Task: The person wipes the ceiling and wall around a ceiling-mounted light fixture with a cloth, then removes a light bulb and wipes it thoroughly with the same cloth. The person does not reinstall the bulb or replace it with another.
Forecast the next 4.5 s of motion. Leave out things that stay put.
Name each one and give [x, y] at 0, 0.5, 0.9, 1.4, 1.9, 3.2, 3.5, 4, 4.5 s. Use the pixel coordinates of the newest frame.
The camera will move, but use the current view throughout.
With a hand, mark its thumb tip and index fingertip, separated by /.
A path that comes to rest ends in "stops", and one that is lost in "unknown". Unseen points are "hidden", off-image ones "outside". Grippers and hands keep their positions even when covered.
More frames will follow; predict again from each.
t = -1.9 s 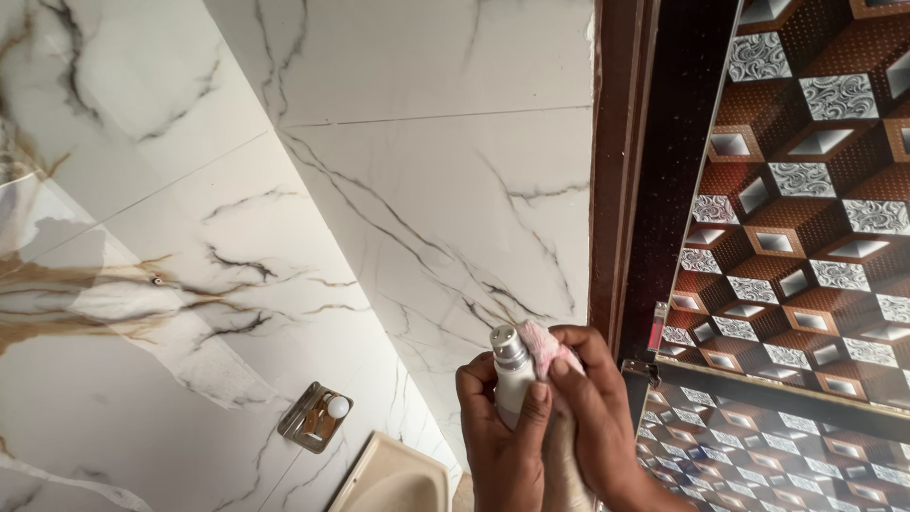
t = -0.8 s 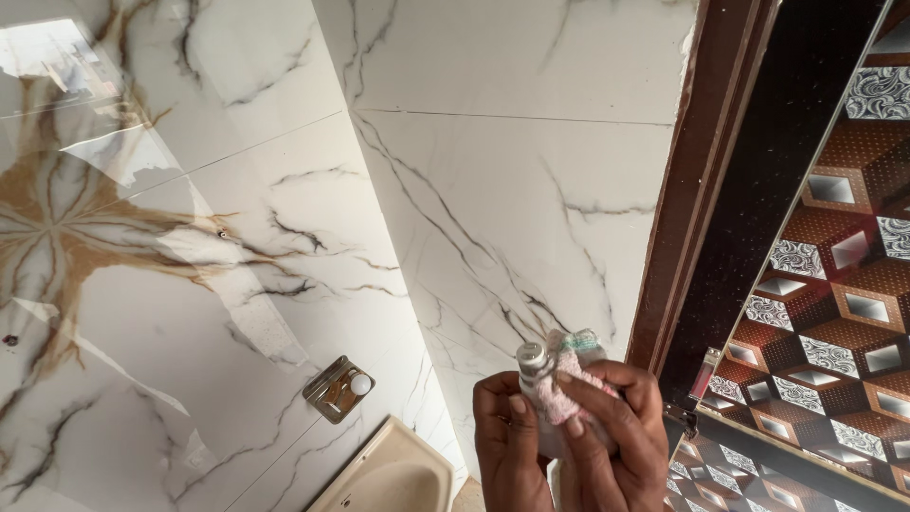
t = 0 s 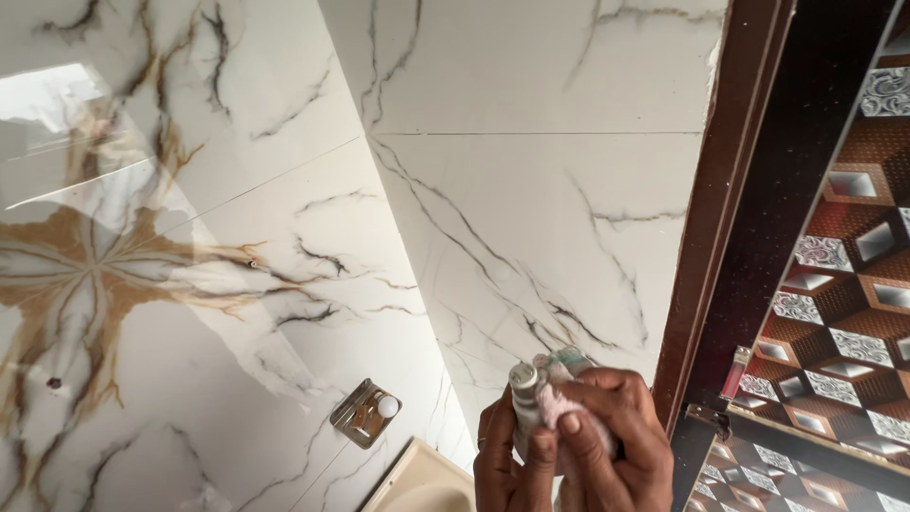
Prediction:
white LED light bulb: [528, 412] [530, 415] [523, 428] [509, 410] [500, 405] [582, 429] [562, 395] [625, 441] [524, 419]
pink and beige cloth: [560, 402] [558, 413] [556, 442] [531, 405] [527, 400] [623, 446] [623, 439] [659, 492] [657, 480]
left hand: [541, 424]/[531, 378] [532, 422]/[532, 395] [529, 444]/[524, 403] [517, 426]/[528, 390] [510, 417]/[512, 392] [591, 430]/[593, 395] [539, 403]/[599, 394] [660, 463]/[626, 416] [509, 420]/[512, 388]
right hand: [569, 415]/[562, 390] [558, 427]/[562, 393] [567, 403]/[552, 384] [525, 430]/[536, 398] [516, 434]/[525, 407] [634, 408]/[628, 384] [603, 491]/[632, 452] [667, 407]/[629, 413] [671, 420]/[643, 435]

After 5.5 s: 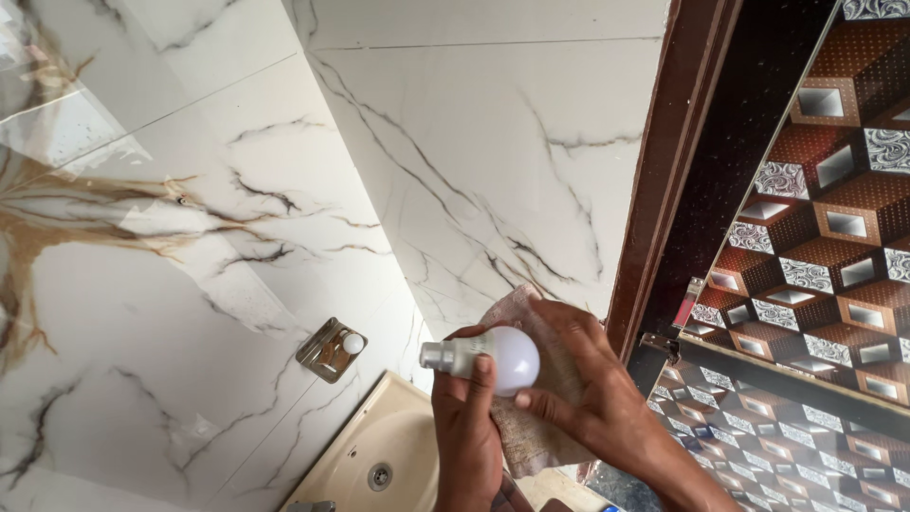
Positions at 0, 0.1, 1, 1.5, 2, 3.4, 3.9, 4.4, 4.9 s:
white LED light bulb: [492, 360] [489, 365] [575, 326] [603, 315] [563, 331] [530, 355] [518, 381] [505, 398] [522, 361]
pink and beige cloth: [547, 387] [543, 393] [524, 379] [500, 364] [508, 355] [482, 360] [476, 369] [467, 380] [469, 371]
left hand: [479, 358]/[483, 334] [487, 364]/[485, 337] [502, 359]/[433, 334] [494, 353]/[492, 326] [436, 358]/[483, 307] [504, 416]/[462, 309] [474, 366]/[478, 320] [428, 357]/[483, 330] [491, 409]/[436, 329]
right hand: [522, 402]/[533, 309] [503, 426]/[508, 323] [554, 348]/[573, 302] [586, 332]/[602, 288] [549, 356]/[561, 319] [538, 370]/[534, 348] [522, 426]/[501, 393] [516, 428]/[518, 377] [527, 402]/[531, 351]

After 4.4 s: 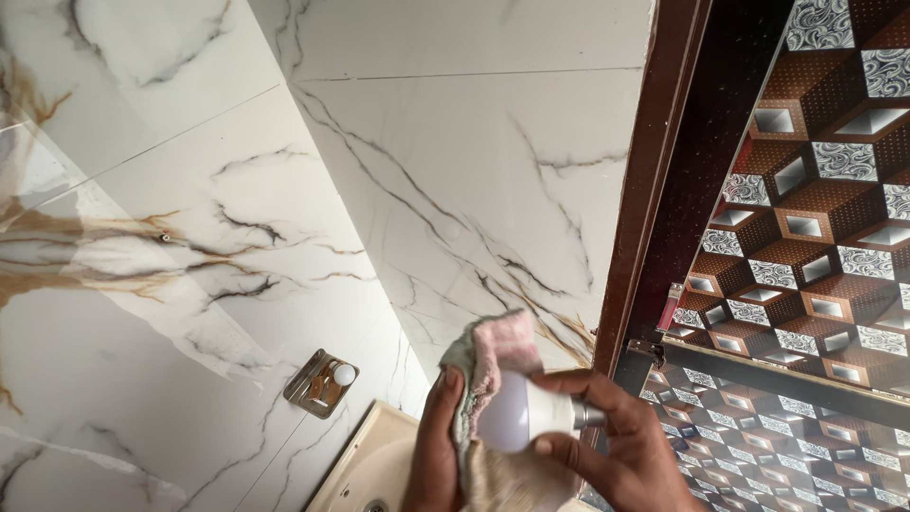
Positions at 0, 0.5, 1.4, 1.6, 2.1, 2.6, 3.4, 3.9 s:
white LED light bulb: [526, 414] [540, 374] [531, 374] [543, 379] [535, 431] [520, 365] [529, 417] [530, 361]
pink and beige cloth: [491, 398] [497, 389] [503, 418] [507, 378] [511, 390] [498, 409] [506, 381] [493, 373]
left hand: [453, 378]/[498, 347] [527, 425]/[456, 349] [449, 385]/[491, 346] [506, 386]/[488, 326] [458, 380]/[501, 353] [439, 395]/[463, 341] [462, 365]/[503, 361] [519, 378]/[459, 333]
right hand: [542, 442]/[536, 391] [550, 415]/[547, 364] [546, 415]/[554, 365] [550, 415]/[549, 371] [560, 449]/[541, 398] [534, 404]/[538, 359] [558, 441]/[541, 387] [538, 401]/[543, 357]

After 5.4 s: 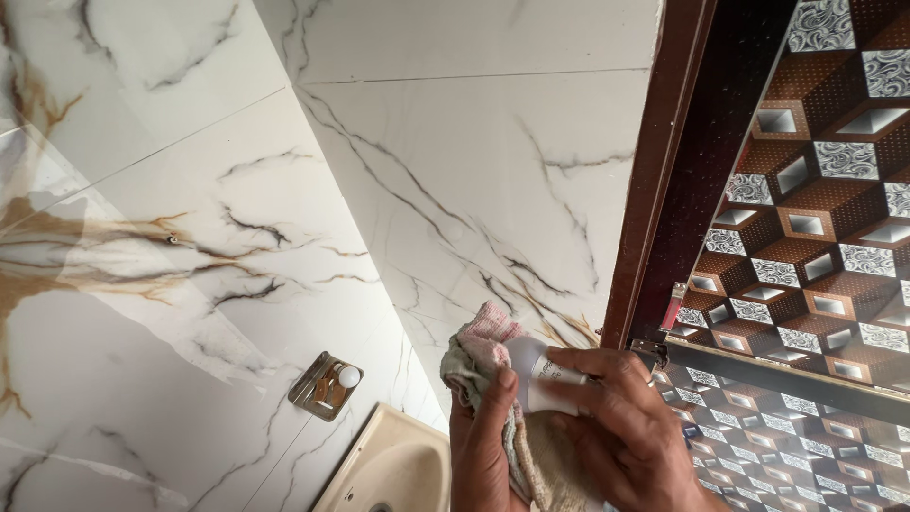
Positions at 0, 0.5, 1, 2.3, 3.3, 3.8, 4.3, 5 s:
white LED light bulb: [537, 373] [527, 375] [525, 387] [520, 391] [522, 377] [529, 384] [523, 392] [529, 433]
pink and beige cloth: [498, 387] [484, 391] [479, 401] [471, 403] [487, 386] [491, 393] [484, 406] [486, 440]
left hand: [504, 375]/[497, 338] [515, 389]/[469, 337] [508, 397]/[478, 354] [491, 391]/[467, 361] [498, 370]/[474, 345] [507, 378]/[479, 343] [501, 386]/[483, 352] [505, 423]/[478, 375]
right hand: [567, 422]/[552, 376] [558, 408]/[557, 361] [548, 428]/[552, 367] [541, 427]/[551, 367] [541, 408]/[551, 362] [540, 412]/[542, 361] [538, 423]/[536, 378] [538, 457]/[542, 405]

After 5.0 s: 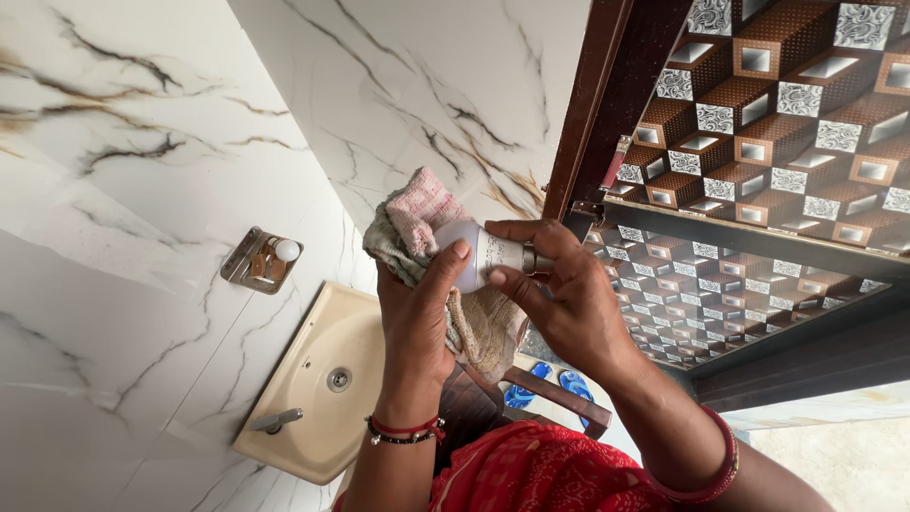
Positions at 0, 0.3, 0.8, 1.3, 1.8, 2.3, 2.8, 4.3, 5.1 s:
white LED light bulb: [481, 256] [478, 279] [471, 292] [479, 330] [456, 283] [531, 295] [548, 234] [457, 294] [493, 298]
pink and beige cloth: [438, 267] [434, 272] [448, 341] [433, 280] [428, 308] [402, 302] [388, 303] [408, 266] [457, 281]
left hand: [457, 246]/[427, 209] [465, 261]/[440, 234] [372, 280]/[439, 236] [430, 295]/[422, 264] [376, 285]/[408, 248] [307, 281]/[354, 241] [285, 283]/[334, 249] [361, 251]/[394, 218] [424, 261]/[454, 240]
right hand: [490, 276]/[494, 229] [491, 306]/[480, 279] [496, 316]/[494, 273] [488, 345]/[479, 307] [471, 314]/[469, 275] [569, 295]/[520, 265] [572, 249]/[540, 229] [474, 311]/[478, 271] [513, 320]/[515, 275]

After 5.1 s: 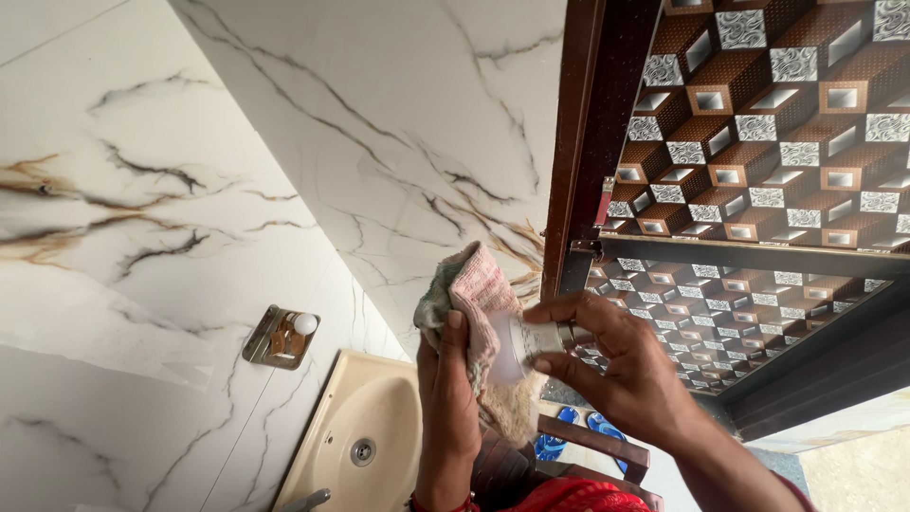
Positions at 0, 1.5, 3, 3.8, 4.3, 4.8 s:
white LED light bulb: [518, 344] [544, 241] [536, 271] [530, 253] [537, 256] [534, 260]
pink and beige cloth: [481, 333] [513, 271] [519, 249] [516, 276] [515, 286] [515, 290]
left hand: [449, 318]/[471, 294] [468, 262]/[479, 232] [554, 253]/[508, 224] [530, 248]/[493, 232] [511, 249]/[486, 237] [507, 253]/[485, 240]
right hand: [540, 362]/[534, 320] [573, 265]/[560, 233] [564, 252]/[551, 257] [569, 268]/[552, 229] stops

